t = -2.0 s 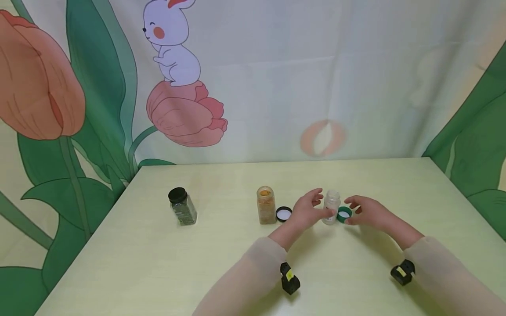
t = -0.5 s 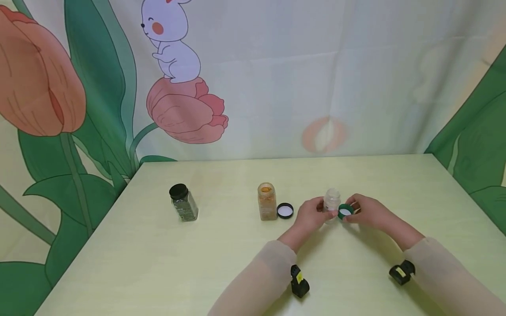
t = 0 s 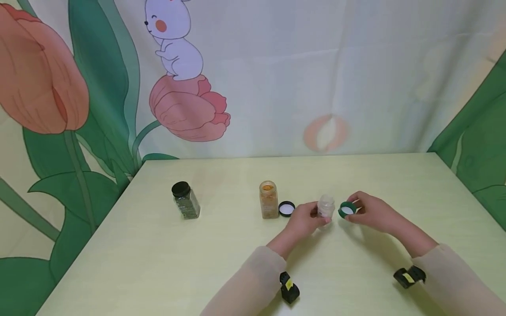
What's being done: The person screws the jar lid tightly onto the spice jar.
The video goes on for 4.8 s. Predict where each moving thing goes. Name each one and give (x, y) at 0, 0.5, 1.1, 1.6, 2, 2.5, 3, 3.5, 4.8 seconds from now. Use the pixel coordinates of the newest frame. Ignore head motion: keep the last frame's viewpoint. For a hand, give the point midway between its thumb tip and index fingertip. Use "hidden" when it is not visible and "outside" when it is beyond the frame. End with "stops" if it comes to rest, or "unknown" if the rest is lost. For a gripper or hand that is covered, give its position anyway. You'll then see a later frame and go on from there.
small clear spice jar with white contents: (325, 211) (311, 220) (296, 234) (290, 238) stops
green jar lid: (347, 209) (340, 212) (322, 219) (312, 224) (309, 226) (307, 225) (306, 222) (297, 221) (290, 226)
left hand: (314, 206) (302, 217) (290, 228) (284, 230) stops
right hand: (331, 206) (323, 210) (305, 215) (297, 220) (293, 223) (292, 222) (289, 219) (281, 219) (276, 225)

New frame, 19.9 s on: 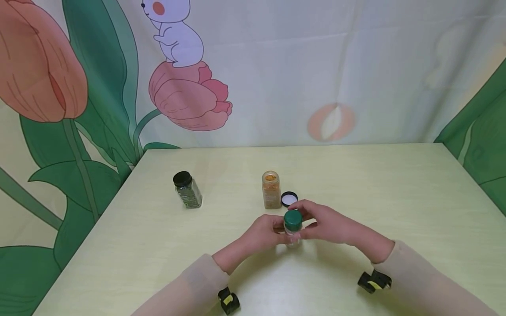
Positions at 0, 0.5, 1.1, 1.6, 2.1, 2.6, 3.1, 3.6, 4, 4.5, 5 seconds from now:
small clear spice jar with white contents: (293, 235) (292, 235) (292, 235) (292, 235) (292, 235) (290, 234) (281, 230) (267, 225) (255, 218) (244, 208) (238, 204)
green jar lid: (293, 219) (292, 219) (292, 219) (292, 219) (292, 219) (290, 218) (279, 215) (265, 210) (253, 204) (240, 194) (234, 190)
left hand: (287, 227) (287, 227) (286, 227) (287, 227) (287, 227) (284, 226) (275, 224) (263, 218) (252, 212) (241, 203) (237, 198)
right hand: (281, 215) (280, 217) (281, 217) (281, 216) (288, 216) (294, 222) (295, 223) (296, 224) stops

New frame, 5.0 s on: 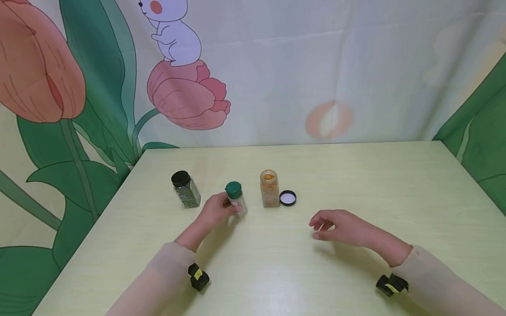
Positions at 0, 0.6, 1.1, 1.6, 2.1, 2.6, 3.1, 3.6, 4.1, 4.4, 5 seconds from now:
small clear spice jar with white contents: (237, 204) (231, 199) (227, 195) stops
green jar lid: (233, 190) (227, 185) (222, 182) stops
left hand: (236, 198) (230, 194) (227, 190) (225, 190) (225, 189) (218, 196) (243, 204) (252, 191) (259, 182) stops
right hand: (299, 224) (299, 224) (299, 224) (299, 224) (299, 224) (300, 221) (298, 207) (291, 196) (285, 193) (283, 192) (278, 193)

